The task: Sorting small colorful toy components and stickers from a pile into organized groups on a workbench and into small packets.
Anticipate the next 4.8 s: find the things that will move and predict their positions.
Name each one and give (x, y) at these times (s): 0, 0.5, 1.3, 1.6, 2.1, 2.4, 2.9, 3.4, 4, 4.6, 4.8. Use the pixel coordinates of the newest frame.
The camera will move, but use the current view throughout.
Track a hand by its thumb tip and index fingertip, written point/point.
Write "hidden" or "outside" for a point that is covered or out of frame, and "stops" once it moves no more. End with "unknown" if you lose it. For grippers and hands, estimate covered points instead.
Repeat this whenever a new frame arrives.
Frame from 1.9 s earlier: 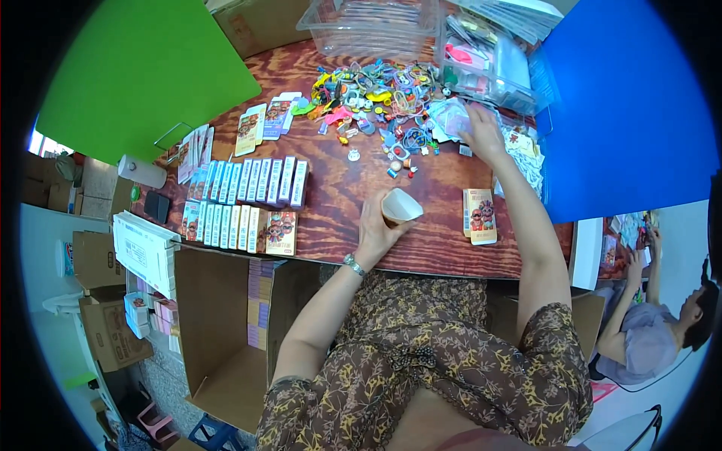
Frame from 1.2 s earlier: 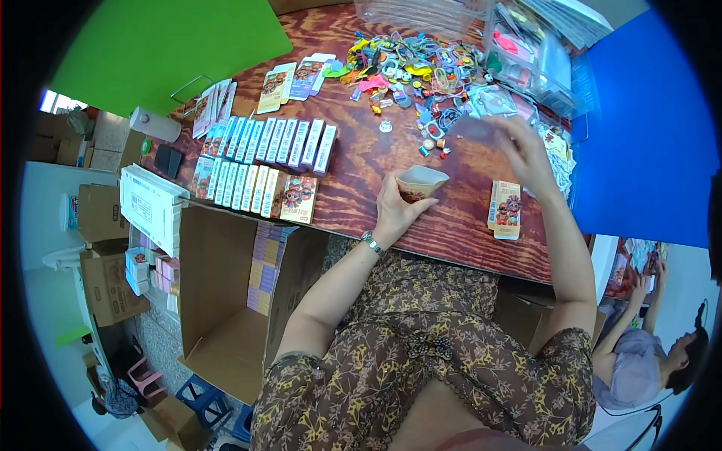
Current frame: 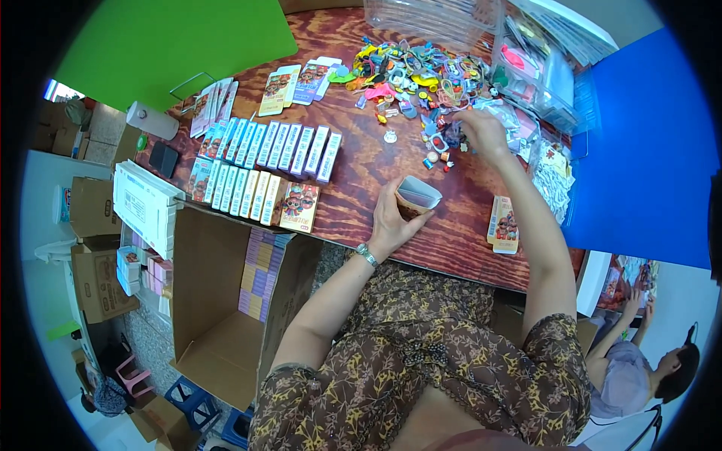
orange printed toy box: (416, 197) (420, 195) (422, 196) (421, 194) (416, 192) (404, 195) (401, 194) (402, 193) (405, 192) (435, 187) (430, 192)
small toy trinket: (453, 131) (449, 163) (419, 180) (417, 177) hidden hidden hidden hidden hidden hidden hidden
small white sachet: hidden hidden hidden hidden hidden hidden hidden (545, 170) (543, 182) (498, 178) (438, 189)
left hand: (430, 214)/(402, 177) (431, 213)/(406, 174) (430, 212)/(405, 168) (429, 211)/(403, 166) (429, 211)/(405, 170) (424, 209)/(399, 176) (421, 208)/(396, 176) (422, 208)/(397, 175) (424, 207)/(399, 176) (436, 204)/(423, 171) (435, 205)/(420, 170)
right hand: (464, 129)/(455, 123) (452, 162)/(446, 150) (429, 185)/(422, 170) (428, 189)/(422, 175) (507, 149)/(506, 136) (560, 165)/(561, 162) (543, 155)/(556, 142) (549, 168)/(549, 167) (541, 179)/(544, 181) (502, 171)/(502, 170) (442, 187)/(445, 183)

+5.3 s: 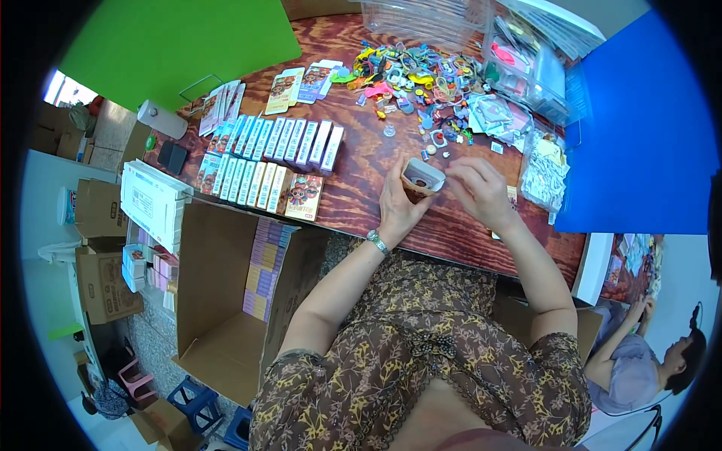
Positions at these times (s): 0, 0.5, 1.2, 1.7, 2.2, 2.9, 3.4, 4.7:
orange printed toy box: (421, 180) (418, 183) (416, 191) (416, 192) (413, 190) (414, 197) (329, 187) (308, 193)
left hand: (431, 195)/(402, 158) (429, 203)/(396, 164) (406, 203)/(405, 184) (404, 201)/(404, 190) (404, 199)/(401, 182) (402, 205)/(411, 196) (346, 192)/(344, 173) (301, 213)/(299, 190)
right hand: (448, 184)/(447, 170) (430, 201)/(434, 188) (435, 200)/(431, 191) (434, 191)/(433, 183) (425, 195)/(421, 185) (429, 212)/(419, 200) (457, 198)/(450, 183) (318, 211)/(312, 173)

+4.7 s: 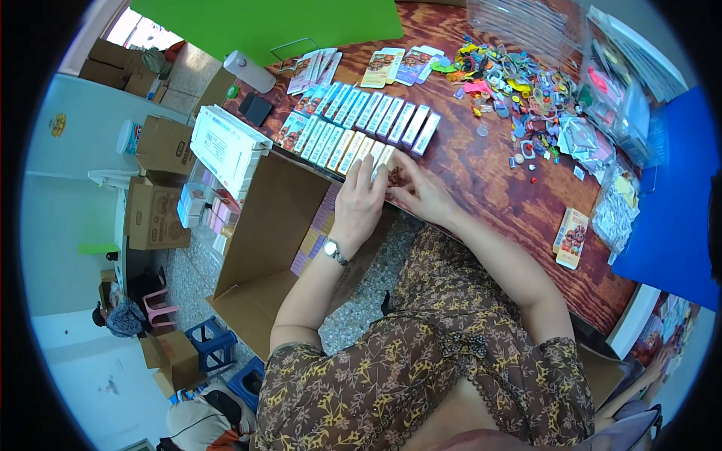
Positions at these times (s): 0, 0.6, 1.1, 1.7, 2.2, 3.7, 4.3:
orange printed toy box: (571, 237) (572, 235) (541, 224) (525, 199) (515, 189) (496, 172) (495, 174)
pinkish card packet: hidden hidden hidden (577, 128) (583, 122) (492, 179) (493, 178)
small cord trinket: hidden hidden hidden hidden hidden (535, 133) (548, 102)
left hand: (378, 189)/(382, 167) (433, 201)/(445, 188) (500, 252)/(516, 215) (510, 221)/(505, 179) (506, 212)/(495, 174) (498, 202)/(475, 158) (499, 203)/(477, 159)
right hand: (395, 191)/(396, 153) (552, 256)/(564, 205) (528, 223)/(534, 203) (560, 136)/(577, 122) (590, 135)/(590, 125) (536, 131)/(536, 126) (545, 100)/(547, 100)

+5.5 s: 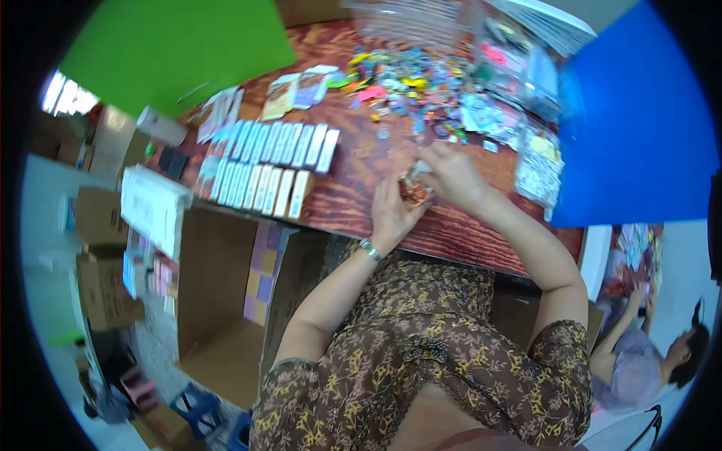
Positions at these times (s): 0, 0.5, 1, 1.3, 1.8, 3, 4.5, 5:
small yellow sachet: hidden (535, 143) (530, 144) (538, 154) (517, 176) (430, 175) hidden hidden
left hand: (426, 201)/(401, 170) (424, 202)/(402, 169) (419, 205)/(397, 170) (421, 205)/(399, 170) (420, 205)/(399, 170) (429, 196)/(409, 164) (400, 203)/(402, 194) (402, 204)/(400, 193)
right hand: (417, 176)/(413, 159) (533, 141)/(540, 138) (532, 148)/(538, 146) (539, 154)/(539, 150) (516, 177)/(517, 172) (438, 176)/(435, 165) (430, 195)/(425, 188) (424, 194)/(421, 188)

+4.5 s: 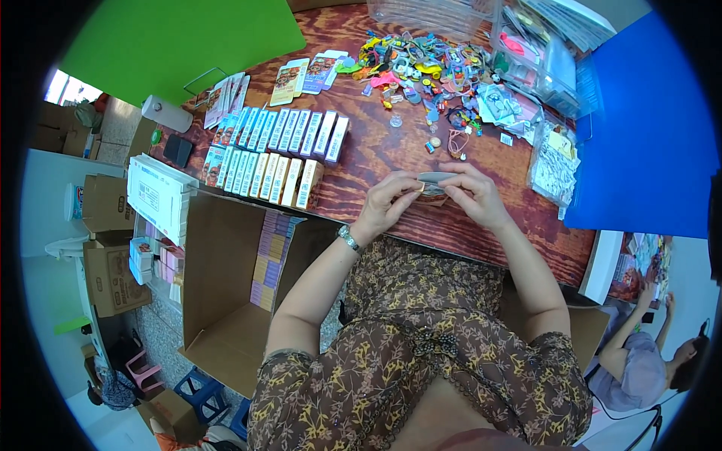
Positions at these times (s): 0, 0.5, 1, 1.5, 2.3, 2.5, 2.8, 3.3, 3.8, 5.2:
orange printed toy box: (433, 186) (427, 186) (427, 187) (433, 191) (307, 176) (292, 173) (319, 191) stops
stack of flat pink cartons: (227, 98) (227, 98) (227, 98) (227, 98) (227, 98) (227, 98) (227, 98) (229, 99) (229, 86) (423, 185)
left hand: (416, 194)/(419, 185) (418, 195)/(416, 184) (420, 195)/(413, 178) (419, 199)/(425, 188) (334, 186)/(332, 165) (328, 180)/(323, 155) (253, 121)/(245, 111) (247, 108)/(227, 91) (234, 101)/(230, 78) (409, 184)/(394, 158)
right hand: (448, 188)/(443, 180) (441, 187)/(439, 180) (440, 192)/(432, 181) (451, 199)/(442, 182) (365, 214)/(356, 190) (340, 213)/(333, 174) (347, 214)/(338, 175) (354, 211)/(346, 187) (353, 213)/(345, 192) (433, 177)/(439, 157)

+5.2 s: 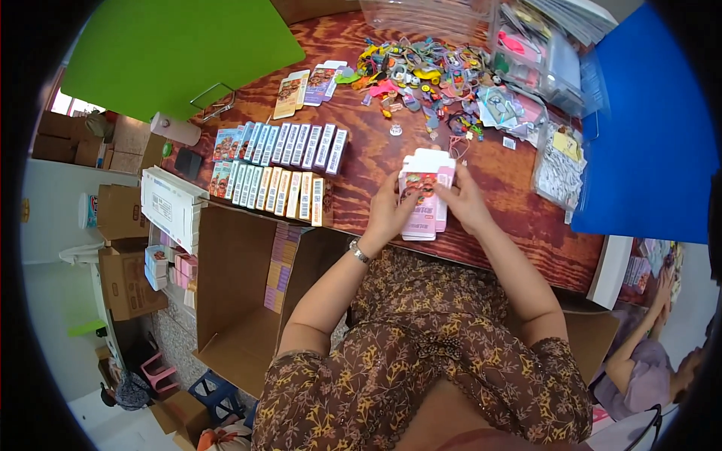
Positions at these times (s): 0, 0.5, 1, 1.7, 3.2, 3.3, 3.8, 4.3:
stack of flat pink cartons: (425, 194) (397, 188) (401, 200) (413, 188) (401, 198) stops
pink cord bracelet: (458, 147) (445, 144) (438, 113) (431, 111) stops
left hand: (411, 192)/(395, 168) (390, 186)/(379, 166) (389, 201)/(380, 176) (424, 214)/(397, 168) (462, 211)/(456, 180) (462, 213)/(457, 183) (463, 216)/(450, 173) (461, 220)/(442, 170)
right hand: (435, 185)/(442, 165) (437, 155)/(432, 154) (428, 144)/(424, 122) (440, 138)/(445, 120) (472, 213)/(472, 197) (475, 213)/(475, 197) (474, 203)/(473, 193) (476, 209)/(471, 189)

